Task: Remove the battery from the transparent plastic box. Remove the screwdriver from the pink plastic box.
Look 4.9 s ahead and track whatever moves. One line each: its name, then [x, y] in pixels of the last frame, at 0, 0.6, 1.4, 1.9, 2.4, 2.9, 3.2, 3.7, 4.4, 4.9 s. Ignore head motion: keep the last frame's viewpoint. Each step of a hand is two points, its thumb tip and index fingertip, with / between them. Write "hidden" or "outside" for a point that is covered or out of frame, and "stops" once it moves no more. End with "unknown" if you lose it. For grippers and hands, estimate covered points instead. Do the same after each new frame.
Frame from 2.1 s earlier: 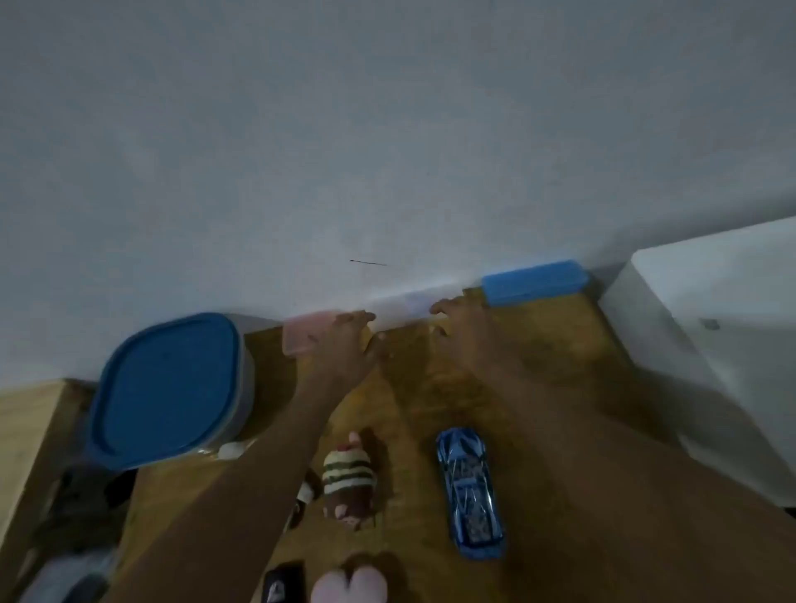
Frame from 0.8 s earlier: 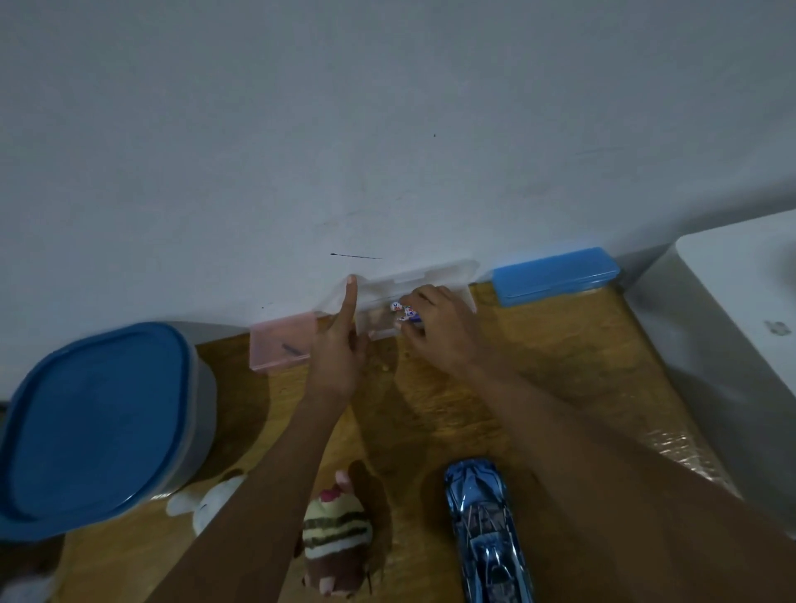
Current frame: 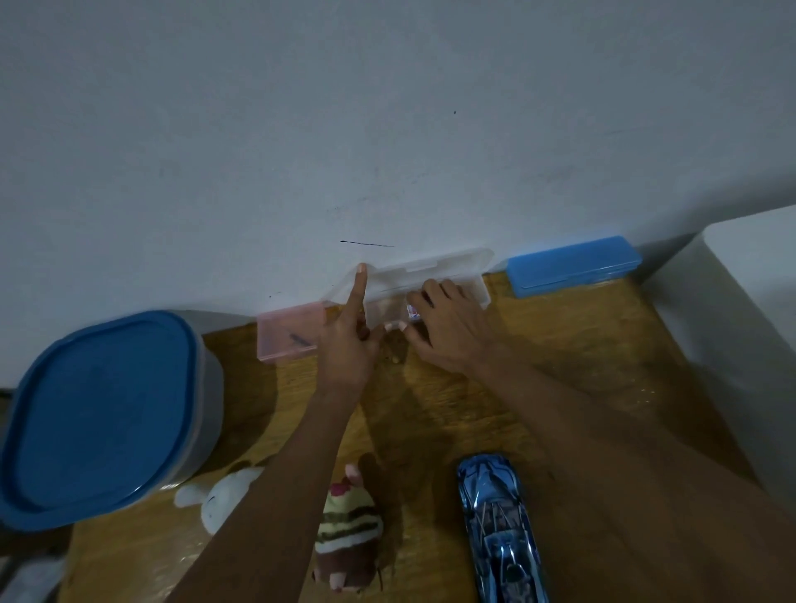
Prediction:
pair of blue and white batteries: [412, 312] [419, 310] [448, 346] [459, 342] [469, 339] stops
blue and white battery: hidden hidden hidden [453, 357] [488, 408] stops
left hand: [385, 327]/[354, 266] [384, 326]/[354, 265] [380, 325]/[356, 266] [379, 326]/[355, 269] [380, 325]/[361, 280] [387, 323]/[377, 302] [388, 323]/[380, 301] [292, 356]/[265, 322] [279, 357]/[239, 313] [288, 362]/[250, 308]
right hand: [404, 321]/[413, 301] [401, 318]/[414, 301] [444, 347]/[442, 336] [433, 359]/[443, 334] [467, 296]/[467, 286] [454, 304]/[465, 283] [452, 302]/[459, 283] [315, 353]/[306, 321] [295, 309]/[305, 292] [303, 334]/[309, 324]

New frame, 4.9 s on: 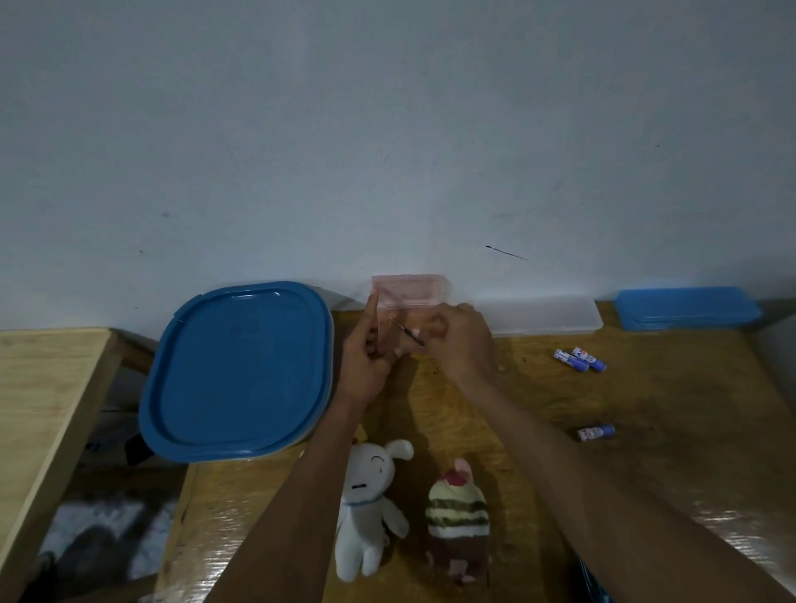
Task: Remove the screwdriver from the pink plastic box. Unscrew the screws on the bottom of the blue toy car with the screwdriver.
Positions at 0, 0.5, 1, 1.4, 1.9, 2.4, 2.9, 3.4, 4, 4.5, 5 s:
small screwdriver: [413, 336] [411, 321] [439, 292] [446, 332] [436, 333] [540, 346] [694, 430] [740, 440] outside outside outside
blue toy car: [592, 587] [592, 587] [592, 587] [592, 587] [592, 587] [592, 587] [596, 543] [593, 541] [653, 540] [688, 567] [719, 559]
left hand: [400, 351]/[374, 294] [397, 350]/[374, 293] [405, 346]/[363, 295] [402, 347]/[387, 314] [401, 349]/[394, 321] [522, 400]/[500, 358] outside/[620, 484] outside/[618, 478] [703, 555]/[755, 523] outside/[785, 548] outside/[775, 545]
right hand: [418, 327]/[423, 319] [415, 326]/[417, 322] [445, 307]/[442, 285] [453, 337]/[443, 325] [448, 339]/[435, 320] [565, 364]/[549, 354] [731, 454]/[710, 431] [790, 475]/[767, 453] outside outside outside

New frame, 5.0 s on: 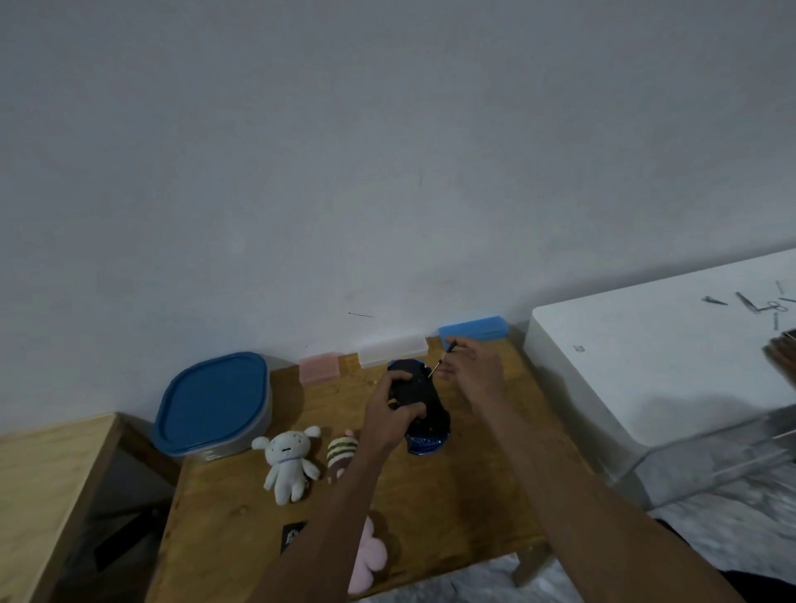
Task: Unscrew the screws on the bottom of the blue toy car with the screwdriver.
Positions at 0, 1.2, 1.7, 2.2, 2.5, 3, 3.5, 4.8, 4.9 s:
small screwdriver: [442, 361] [418, 361] [419, 356] [414, 346] [406, 338] [399, 336] [399, 337] [406, 328] [407, 329]
right hand: [446, 357]/[445, 342] [430, 362]/[431, 349] [420, 358]/[423, 354] [425, 343]/[432, 327] [417, 341]/[419, 327] [412, 339]/[422, 338] [420, 339]/[421, 328] [424, 334]/[432, 319] [427, 333]/[433, 322]

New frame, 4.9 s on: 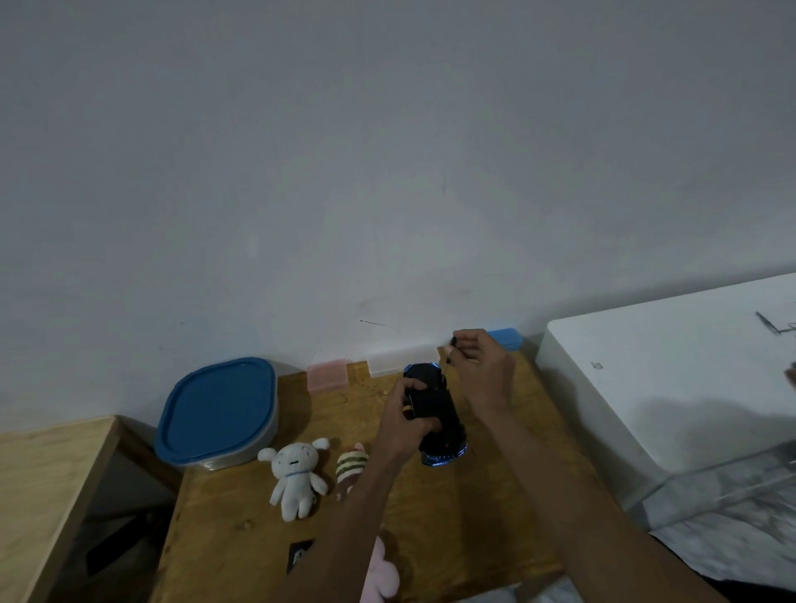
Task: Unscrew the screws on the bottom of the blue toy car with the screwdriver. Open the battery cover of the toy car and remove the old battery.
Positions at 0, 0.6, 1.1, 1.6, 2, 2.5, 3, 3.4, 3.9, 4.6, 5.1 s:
small screwdriver: [448, 354] [480, 431] [484, 453] stops
blue toy car: [434, 413] [426, 412] [435, 428] [419, 434] [412, 430] [431, 433] [433, 423] [425, 426] [421, 420] [417, 414] [417, 416]
black battery cover: hidden [428, 406] [437, 423] [419, 427] [450, 411] [474, 477] [466, 479] stops
blue and white battery: hidden hidden hidden hidden [410, 419] [429, 423] [429, 413] [423, 417] [419, 408] hidden hidden
blue and white battery: hidden hidden hidden hidden [413, 426] [431, 431] [433, 421] [426, 424] [423, 418] hidden hidden
blue and white battery: hidden hidden hidden hidden [415, 434] [433, 439] [436, 427] [429, 432] [427, 425] hidden hidden
left hand: [436, 426]/[426, 390] [425, 430]/[417, 397] [438, 444]/[428, 410] [423, 450]/[415, 413] [425, 454]/[408, 407] [441, 460]/[425, 408] [449, 451]/[426, 399] [438, 465]/[419, 404] [437, 453]/[417, 397] [427, 450]/[412, 392] [430, 449]/[412, 389]
right hand: [449, 348]/[456, 337] [479, 448]/[476, 443] [474, 426]/[477, 421] [426, 415]/[423, 411] [464, 401]/[460, 400] [482, 460]/[475, 465] [440, 408]/[438, 407] [435, 408]/[438, 411] [426, 401]/[431, 402] [417, 413]/[414, 404] [407, 410]/[414, 412]

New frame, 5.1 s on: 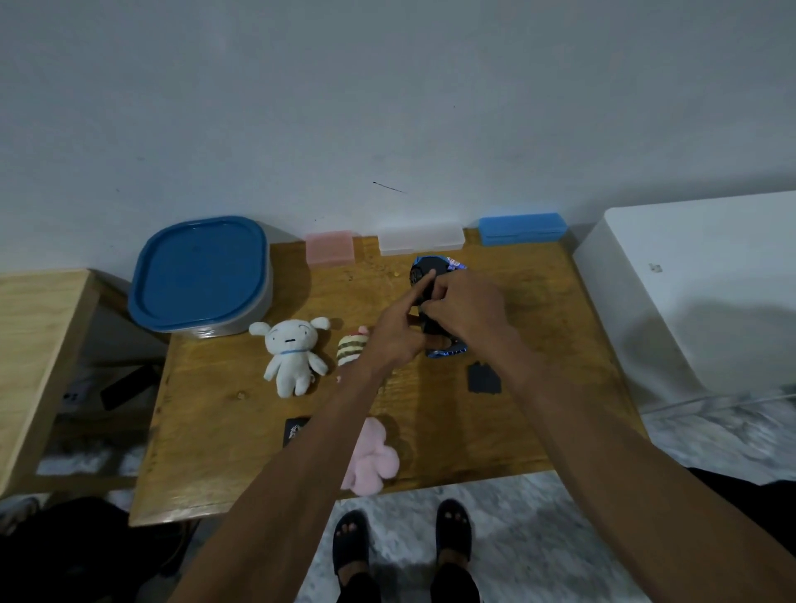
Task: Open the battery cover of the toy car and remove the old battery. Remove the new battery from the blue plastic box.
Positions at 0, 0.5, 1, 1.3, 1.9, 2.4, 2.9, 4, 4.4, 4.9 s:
blue toy car: [437, 306] [439, 306] [438, 301] [440, 301] [434, 298] [437, 303] [441, 334] [426, 336] stops
blue and white battery: hidden hidden [481, 282] [487, 301] [479, 302] [471, 304] [499, 302] [560, 257] [555, 243] [563, 229]
left hand: [449, 345]/[434, 275] [445, 346]/[434, 276] [441, 346]/[426, 272] [445, 347]/[429, 272] [442, 344]/[425, 270] [448, 345]/[433, 274] [439, 375]/[432, 305] [506, 265]/[488, 233] [513, 239]/[500, 213] [507, 242]/[492, 205]
right hand: [426, 298]/[433, 301] [433, 302]/[433, 298] [485, 269]/[467, 274] [461, 287]/[464, 306] [450, 299]/[454, 304] [446, 294]/[459, 293] [482, 281]/[476, 296] [547, 239]/[543, 256] [543, 232]/[561, 216] [545, 214]/[557, 203]

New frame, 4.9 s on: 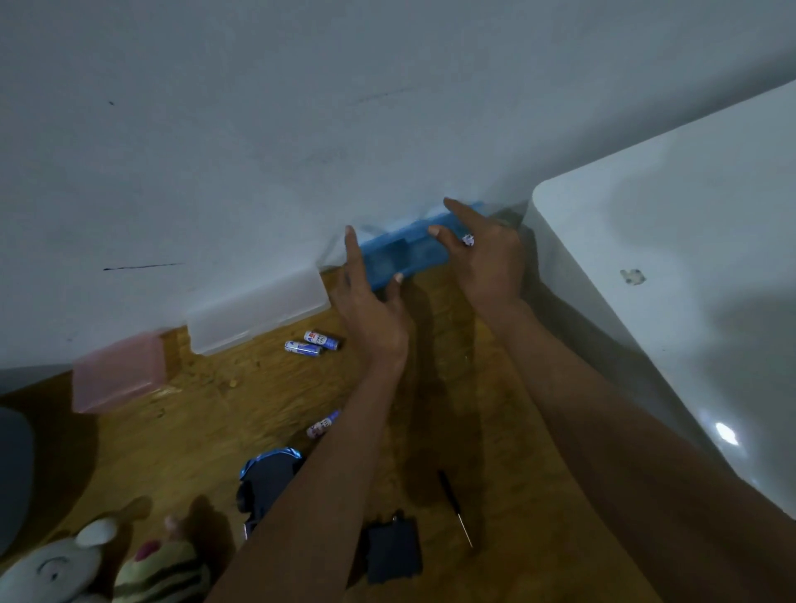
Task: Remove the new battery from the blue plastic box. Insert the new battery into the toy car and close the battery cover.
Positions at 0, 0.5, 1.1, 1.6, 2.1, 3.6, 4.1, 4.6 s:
blue plastic box: [417, 247] [412, 237] [407, 235] [402, 243] [416, 251] [392, 274] stops
blue toy car: [274, 495] [274, 495] [274, 495] [274, 495] [274, 495] [274, 495] [300, 520] [271, 504]
pair of blue and white batteries: [312, 344] [312, 344] [312, 344] [312, 344] [312, 344] [294, 353] [308, 384] [324, 421]
blue and white battery: [323, 425] [323, 425] [323, 425] [323, 425] [323, 425] [323, 425] [323, 425] [309, 436]
blue and white battery: [469, 240] [449, 231] [428, 247] [411, 260] hidden hidden hidden hidden
left hand: [395, 278]/[346, 232] [396, 280]/[343, 229] [395, 281]/[343, 225] [394, 283]/[332, 228] [390, 271]/[373, 249] [295, 497]/[270, 418] outside/[260, 468] outside/[212, 464]
right hand: [435, 222]/[453, 196] [417, 215]/[443, 231] [390, 234]/[413, 244] [416, 221]/[425, 200] [431, 250]/[444, 240] [300, 356]/[288, 329] [300, 362]/[315, 376] [303, 436]/[305, 414]

